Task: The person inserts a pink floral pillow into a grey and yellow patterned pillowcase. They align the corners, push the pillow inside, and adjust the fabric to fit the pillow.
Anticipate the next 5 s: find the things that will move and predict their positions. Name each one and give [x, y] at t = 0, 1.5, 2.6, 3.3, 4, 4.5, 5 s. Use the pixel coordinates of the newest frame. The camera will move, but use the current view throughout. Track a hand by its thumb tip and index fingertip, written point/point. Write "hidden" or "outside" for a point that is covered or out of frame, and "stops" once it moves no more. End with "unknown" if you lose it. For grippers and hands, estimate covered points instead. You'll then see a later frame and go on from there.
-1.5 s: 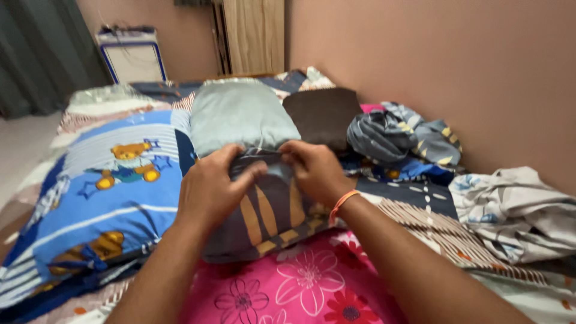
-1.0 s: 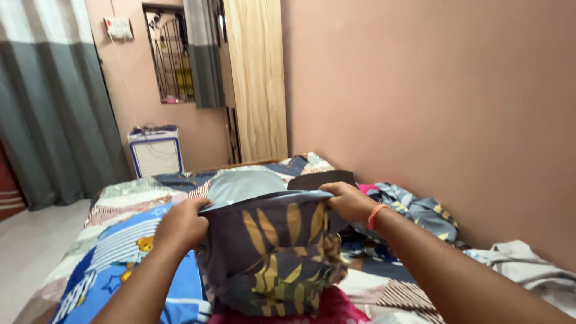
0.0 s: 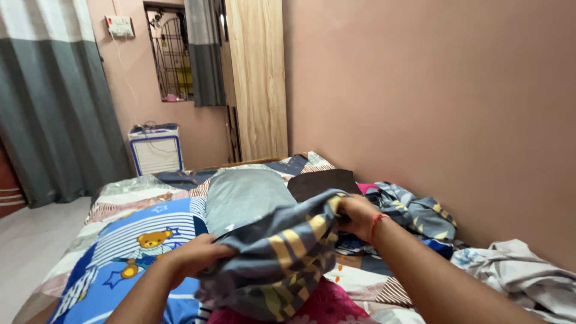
grey and yellow leaf-patterned pillowcase: [275, 261] [290, 223] [279, 200] [256, 178] [265, 292] [266, 295] [268, 303]
left hand: [232, 250]/[234, 254] [271, 190]/[265, 140] [225, 178]/[226, 184] [219, 159]/[210, 133] [258, 278]/[249, 283] [247, 296]/[232, 286] [248, 307]/[238, 297]
right hand: [328, 200]/[321, 200] [292, 145]/[280, 141] [319, 140]/[312, 128] [323, 157]/[320, 151] [291, 275]/[292, 272] [290, 292]/[291, 284] [319, 284]/[323, 263]

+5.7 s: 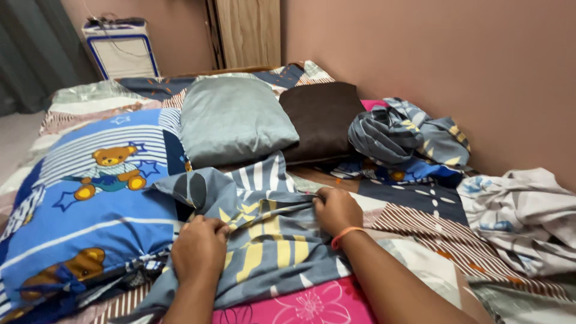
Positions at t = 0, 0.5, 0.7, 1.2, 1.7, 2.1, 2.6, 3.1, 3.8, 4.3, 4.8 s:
grey and yellow leaf-patterned pillowcase: [256, 234] [260, 234] [263, 233] [261, 152] [250, 193] [260, 193] [255, 190] [254, 190] [253, 184] [248, 187] [252, 191]
pink floral pillow: [301, 306] [301, 306] [301, 306] [301, 306] [301, 306] [270, 257] [313, 219] [325, 206] [321, 218] [318, 207] [318, 207]
left hand: [226, 227]/[222, 227] [212, 226]/[203, 207] [168, 228]/[174, 215] [185, 129]/[198, 119] [194, 238]/[169, 221] [293, 227]/[289, 209] [293, 213]/[290, 200] [280, 207]/[276, 196] [289, 197]/[287, 188] [280, 190]/[279, 185] [313, 212]/[299, 195]
right hand: [317, 202]/[319, 198] [320, 200]/[321, 192] [346, 182]/[345, 175] [348, 120]/[330, 117] [343, 204]/[344, 207] [334, 219]/[343, 220] [312, 213]/[305, 205] [301, 210]/[295, 198] [303, 190]/[326, 165] [322, 182]/[318, 175] [325, 177]/[316, 172]

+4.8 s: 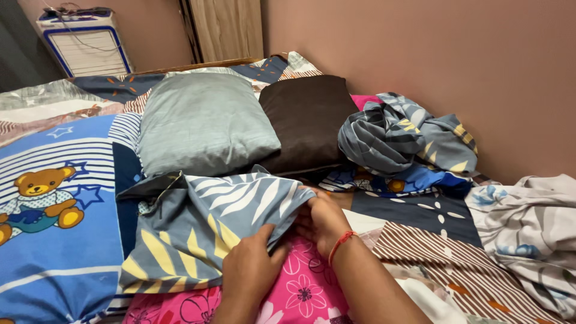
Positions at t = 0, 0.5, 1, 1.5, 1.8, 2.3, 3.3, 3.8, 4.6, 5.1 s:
grey and yellow leaf-patterned pillowcase: [209, 223] [200, 214] [187, 204] [205, 206] [229, 212] [222, 209] [223, 223] [242, 225] [224, 252] [221, 252]
pink floral pillow: [284, 293] [274, 271] [273, 225] [294, 267] [315, 299] [304, 293] [321, 303] [250, 320] outside outside
left hand: [288, 249]/[272, 225] [255, 218]/[245, 216] [258, 189]/[256, 175] [281, 190]/[278, 175] [288, 241]/[296, 206] [261, 221]/[277, 195] [312, 205]/[304, 195] [338, 220]/[319, 217] [149, 292]/[131, 278] [130, 275]/[149, 278]
right hand: [305, 198]/[294, 191] [294, 229]/[317, 216] [256, 239]/[255, 214] [263, 222]/[267, 196] [287, 210]/[288, 198] [271, 233]/[272, 214] [279, 245]/[273, 231] [280, 227]/[275, 222] outside/[210, 312] [129, 308]/[119, 281]

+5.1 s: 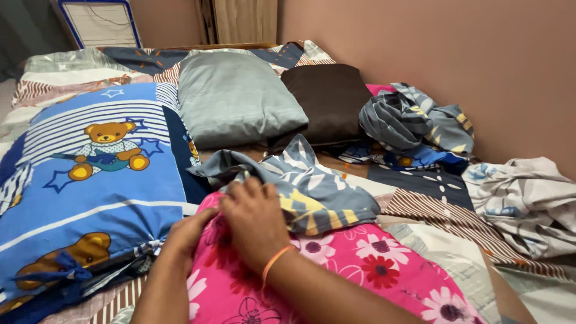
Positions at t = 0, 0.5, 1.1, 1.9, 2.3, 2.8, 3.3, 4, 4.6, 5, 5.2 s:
grey and yellow leaf-patterned pillowcase: [297, 189] [302, 177] [285, 176] [282, 179] [281, 179] [274, 184] [269, 183] stops
pink floral pillow: [320, 265] [262, 247] [285, 255] [311, 258] [323, 266] [321, 279] [321, 282] [321, 283] [324, 275] stops
left hand: [216, 208]/[223, 215] [229, 196]/[238, 196] [226, 188]/[242, 188] [216, 206]/[223, 200] [210, 204]/[212, 211] [206, 228]/[163, 192] [173, 200]/[181, 196] [181, 192]/[190, 198] [164, 201]/[164, 184] [196, 204]/[189, 190] [174, 211]/[175, 197]
right hand: [236, 219]/[229, 200] [247, 166]/[246, 164] [206, 168]/[207, 162] [193, 213]/[228, 177] [222, 219]/[249, 182] [213, 226]/[229, 212] [206, 235]/[223, 201] [206, 238]/[225, 213] [214, 217]/[221, 197] [211, 224]/[234, 197] [215, 216]/[228, 201]

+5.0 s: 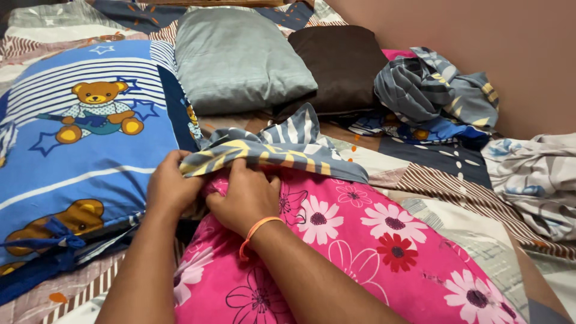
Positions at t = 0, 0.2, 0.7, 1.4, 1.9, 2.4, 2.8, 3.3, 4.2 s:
grey and yellow leaf-patterned pillowcase: [275, 151] [274, 149] [278, 153] [283, 177] [274, 178] [279, 175] [273, 176] [269, 173] [310, 173]
pink floral pillow: [333, 252] [332, 250] [332, 253] [348, 267] [315, 266] [319, 248] [324, 241] [347, 232] [338, 256]
left hand: [197, 174]/[189, 160] [173, 181]/[174, 167] [193, 180]/[203, 162] [230, 231]/[232, 192] [249, 229]/[252, 214] [312, 204]/[316, 184] [331, 186]/[330, 171] [325, 164]/[330, 147] [375, 161]/[370, 154]
right hand: [214, 196]/[238, 168] [217, 188]/[231, 172] [215, 191]/[225, 172] [242, 232]/[241, 231] [320, 209]/[341, 191] [332, 205]/[338, 182] [336, 202]/[354, 199] [352, 188]/[338, 188] [323, 187]/[311, 180]

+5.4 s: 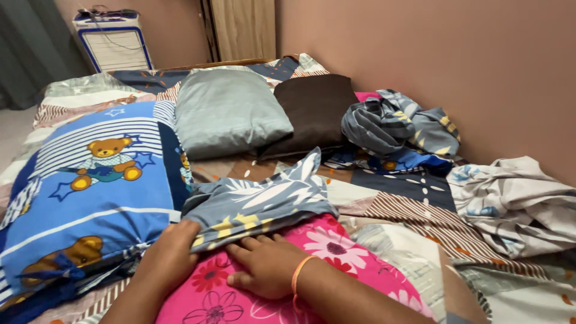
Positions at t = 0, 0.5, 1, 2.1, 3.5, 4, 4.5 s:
grey and yellow leaf-patterned pillowcase: [256, 202] [257, 206] [258, 202] [233, 219] [202, 80] [256, 130] [250, 139]
pink floral pillow: [292, 277] [295, 292] [284, 294] [300, 295] [215, 189] [308, 188] [267, 222]
left hand: [192, 250]/[198, 231] [168, 263]/[165, 255] [165, 244]/[174, 228] [170, 286]/[171, 271] [179, 118]/[157, 103] [269, 148]/[256, 137] [253, 155]/[238, 141]
right hand: [227, 282]/[229, 246] [177, 284]/[164, 268] [170, 266]/[175, 255] [195, 265]/[191, 247] [244, 114]/[231, 100] [300, 139]/[289, 145] [264, 187]/[253, 181]

